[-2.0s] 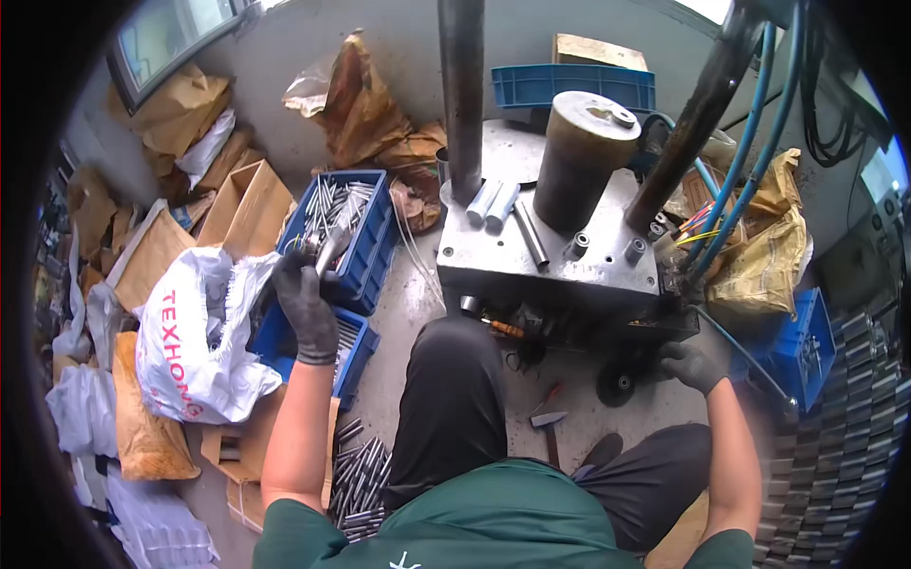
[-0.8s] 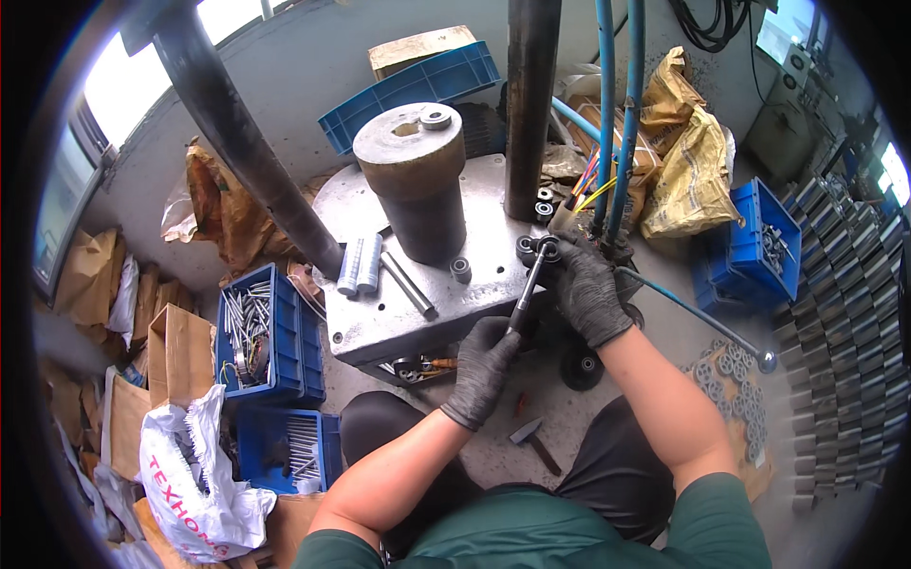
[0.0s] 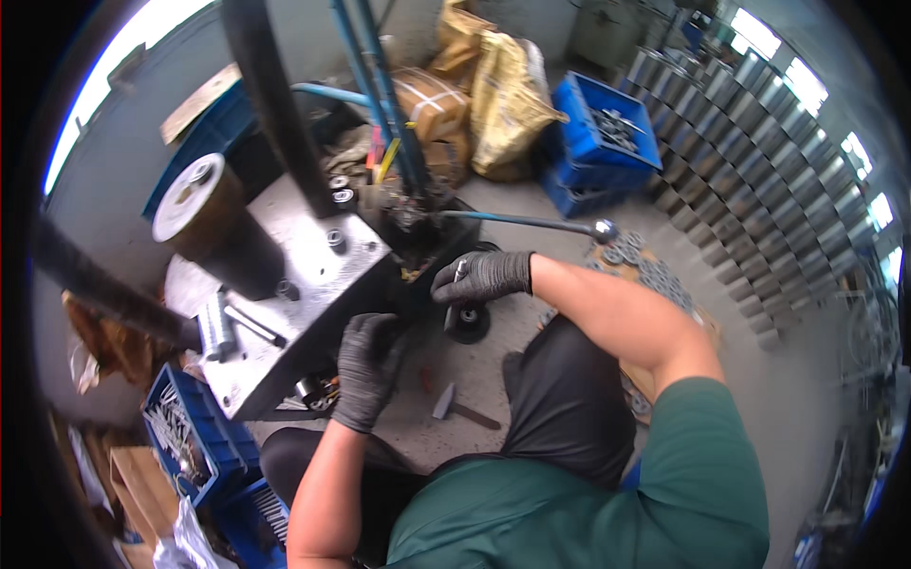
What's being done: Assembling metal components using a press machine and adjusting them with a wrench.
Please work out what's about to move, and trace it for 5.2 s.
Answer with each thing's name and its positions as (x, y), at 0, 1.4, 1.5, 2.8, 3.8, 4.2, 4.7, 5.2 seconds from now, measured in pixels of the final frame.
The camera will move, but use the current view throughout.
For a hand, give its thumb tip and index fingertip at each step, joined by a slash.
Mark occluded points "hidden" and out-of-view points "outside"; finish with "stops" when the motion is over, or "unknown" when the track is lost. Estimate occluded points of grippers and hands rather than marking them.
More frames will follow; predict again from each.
steel shaft: (461, 272) (619, 315) (634, 319) hidden (444, 257) (348, 354) (331, 350) (328, 347)
steel tube sleeve: (255, 324) (255, 324) (255, 324) (255, 324) (255, 324) (255, 324) (257, 327) (249, 303)
spoked metal gear wheel: hidden (636, 311) (636, 311) (610, 312) (430, 355) (347, 420) (327, 400) (341, 396)
small ball bearing: hidden hidden hidden hidden (457, 255) (340, 341) (316, 337) (314, 331)
left hand: (398, 341)/(392, 325) (398, 401)/(397, 385) (404, 398)/(404, 382) (401, 412)/(395, 397) (426, 346)/(411, 320) (384, 356)/(393, 355) (356, 346)/(372, 344) (360, 347)/(362, 351)
right hand: (442, 297)/(438, 296) (613, 310)/(614, 318) (622, 311)/(621, 319) (606, 321)/(610, 313) (472, 303)/(462, 282) (445, 338)/(439, 323) (457, 330)/(450, 323) (463, 330)/(454, 323)

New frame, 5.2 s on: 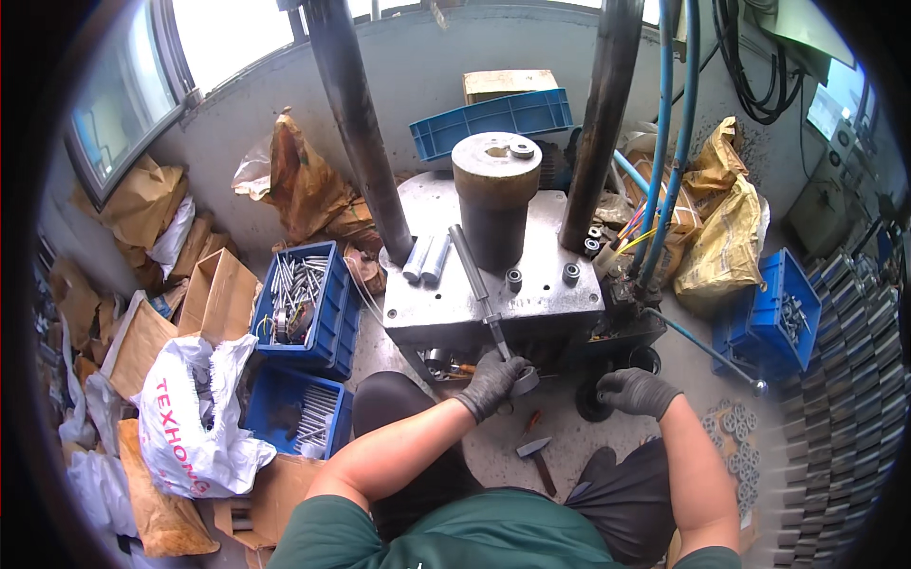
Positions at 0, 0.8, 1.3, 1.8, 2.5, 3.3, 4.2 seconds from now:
steel shaft: (500, 340) (444, 107) (485, 113) (490, 117) stops
steel tube sleeve: (468, 263) (452, 42) (472, 38) (488, 54) (498, 53) stops
spoked metal gear wheel: (521, 381) (463, 147) (502, 147) (507, 144) stops
small ball bearing: (491, 320) (447, 89) (482, 88) (492, 100) stops
blue press lever with ball knob: (706, 349) (706, 349) (706, 349) (686, 331) (680, 361) stops
left hand: (526, 358)/(522, 362) (488, 127)/(479, 121) (503, 127)/(494, 128) (510, 114)/(500, 116) (514, 107)/(495, 94) (508, 109)/(493, 96) (506, 113)/(487, 94)
right hand: (607, 400)/(601, 391) (608, 398)/(599, 385) (600, 417)/(594, 398) (688, 378)/(690, 352) (685, 429)/(692, 419) (700, 420)/(699, 406) (701, 419)/(700, 408)

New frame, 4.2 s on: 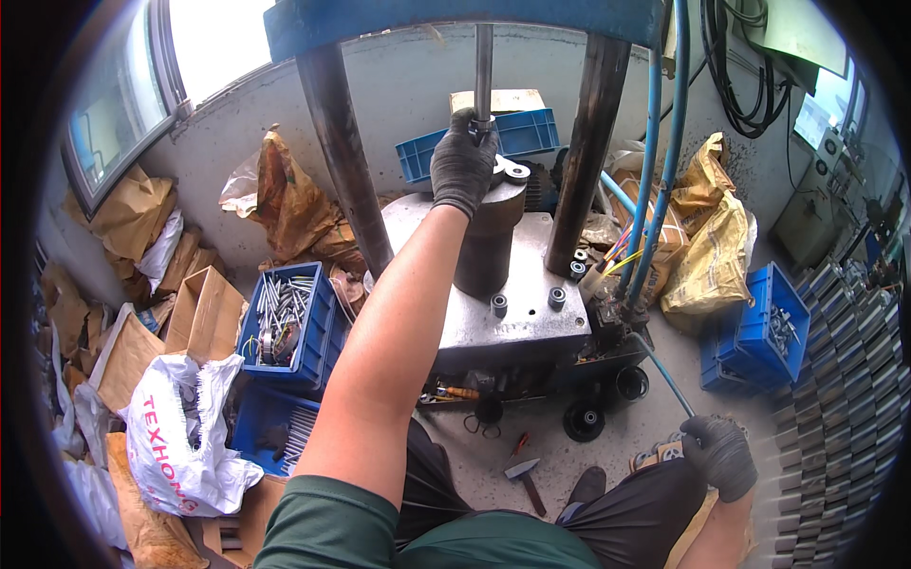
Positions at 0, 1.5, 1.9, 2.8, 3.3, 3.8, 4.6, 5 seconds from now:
steel shaft: (483, 138) (482, 154) stops
steel tube sleeve: (483, 71) (484, 79) (484, 85) (478, 95) stops
blue press lever with ball knob: (669, 381) (670, 387) (676, 378) (674, 375) (675, 380) (677, 375) (698, 320) (700, 294)
left hand: (491, 135)/(473, 117) (472, 119)/(483, 121) (472, 124)/(485, 125) (468, 136)/(484, 131) stops
right hand: (689, 439)/(689, 428) (679, 455)/(677, 447) (693, 433)/(691, 424) (694, 430)/(693, 420) (694, 438)/(692, 423) (696, 430)/(694, 417) (759, 261)/(756, 245) (742, 208)/(739, 196)

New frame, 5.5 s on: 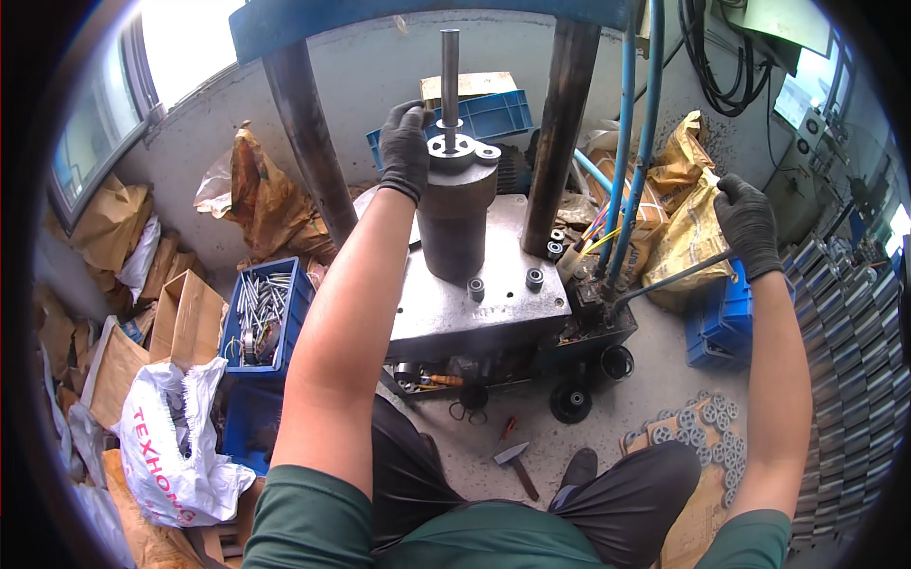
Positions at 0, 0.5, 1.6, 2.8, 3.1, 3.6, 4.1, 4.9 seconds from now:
steel tube sleeve: (450, 77) (450, 77) (450, 77) (448, 73) (448, 77) (454, 78) (454, 76) (355, 108)
small ball bearing: (450, 125) (450, 125) (450, 125) (453, 127) (454, 128) (457, 129) (458, 128) (415, 119)
small ball bearing: (475, 286) (475, 286) (479, 289) (571, 360) (559, 366) hidden hidden (487, 147)
blue press lever with ball knob: (686, 273) (692, 277) (691, 350) stops
left hand: (416, 109)/(425, 103) (441, 170)/(438, 159) (487, 291)/(485, 284) (470, 112)/(452, 110) (467, 134)/(457, 123) (465, 135)/(454, 123) (468, 135)/(458, 118) (440, 110)/(429, 115)
right hand: (725, 193)/(724, 184) (725, 201)/(728, 194) (557, 384)/(554, 368) (567, 373)/(568, 358) (558, 377)/(561, 366) (508, 180)/(512, 174) (486, 160)/(484, 147) (476, 161)/(487, 137)

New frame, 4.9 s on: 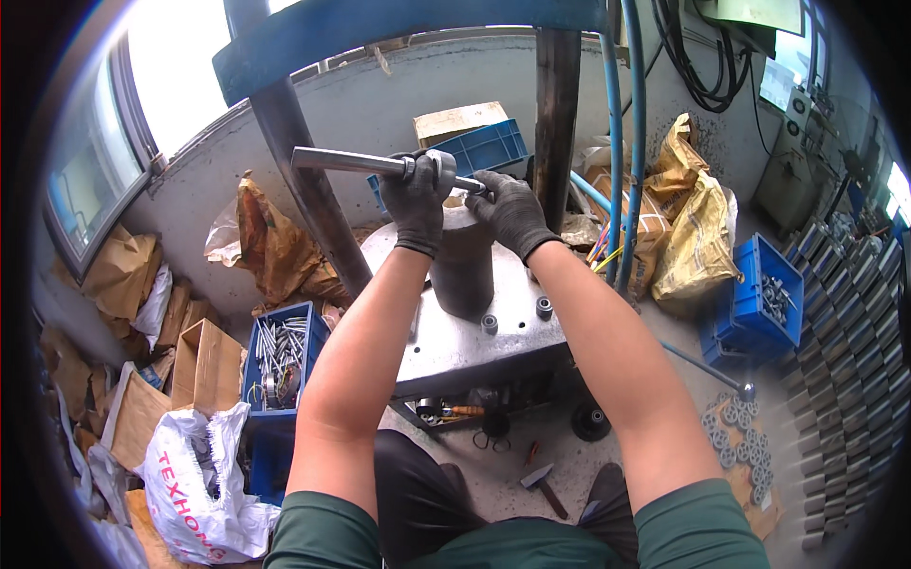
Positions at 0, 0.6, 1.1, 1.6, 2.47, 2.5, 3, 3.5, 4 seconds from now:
steel tube sleeve: (349, 162) (389, 95) (393, 97) (403, 80) (434, 65) (431, 65) (449, 63) stops
spoked metal gear wheel: (440, 175) (454, 153) (458, 153) (458, 147) (471, 142) (470, 142) (474, 143) stops
small ball bearing: (407, 168) (432, 138) (436, 138) (438, 128) (455, 117) (454, 117) (463, 117) stops
blue press lever with ball knob: (695, 361) (693, 339) (691, 320) (680, 285) (681, 347) (680, 350) (669, 351) (671, 358) (670, 376)
left hand: (430, 156)/(420, 162) (445, 139)/(434, 135) (450, 136)/(437, 139) (463, 136)/(443, 132) (474, 129)/(460, 120) (473, 129)/(459, 120) (480, 129)/(467, 118) stops
right hand: (471, 200)/(479, 175) (658, 352)/(648, 339) (713, 264)/(718, 261) (687, 192)/(694, 182) (712, 349)/(713, 322) (708, 360)/(708, 334) (686, 394)/(686, 368) (698, 408)/(691, 386) (689, 442)/(689, 438)

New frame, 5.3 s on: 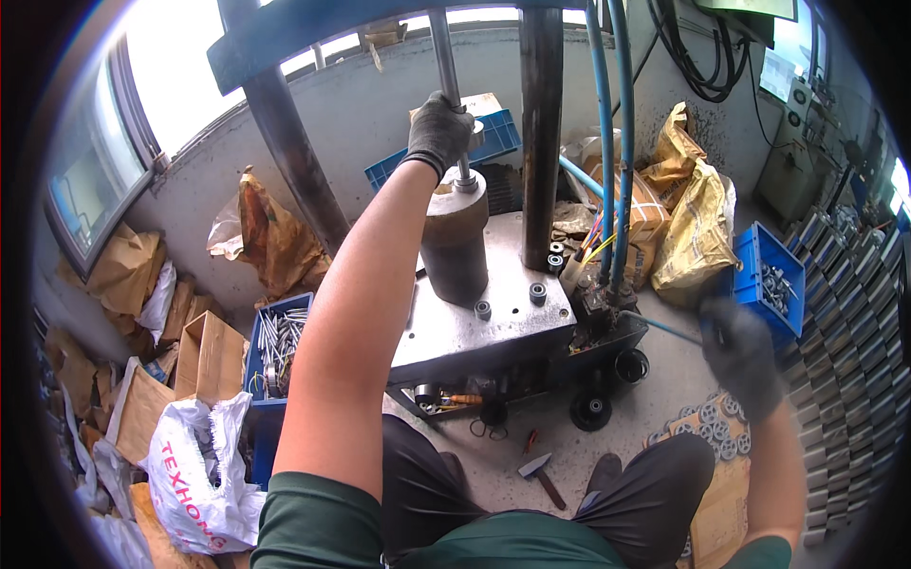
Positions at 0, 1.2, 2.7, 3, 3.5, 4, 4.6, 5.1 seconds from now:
steel shaft: (463, 164) (460, 165) (459, 165) (463, 168) (464, 156) (462, 167) (480, 273) (496, 372)
steel tube sleeve: (444, 57) (443, 58) (442, 60) (448, 68) hidden hidden (421, 120) (440, 308)
spoked metal gear wheel: (471, 134) (469, 134) (468, 134) (472, 134) hidden hidden (461, 159) (486, 355)
small ball bearing: (465, 184) (462, 184) (462, 183) (465, 184) (466, 175) (462, 175) (490, 287) (515, 393)
blue press lever with ball knob: (672, 331) (664, 352) (664, 354) (668, 341) (672, 332) (667, 322) (666, 264) (664, 315)
left hand: (464, 117)/(454, 110) (467, 115)/(457, 110) (469, 116)/(455, 110) (466, 118)/(454, 113) (461, 99)/(454, 100) (460, 99)/(454, 98) (469, 148)/(459, 143) (464, 326)/(483, 322)
right hand: (707, 332)/(703, 316) (688, 415)/(683, 398) (690, 415)/(683, 399) (704, 361)/(701, 343) (731, 317)/(721, 296) (726, 282)/(723, 264) (687, 166)/(688, 158) (719, 278)/(718, 269)

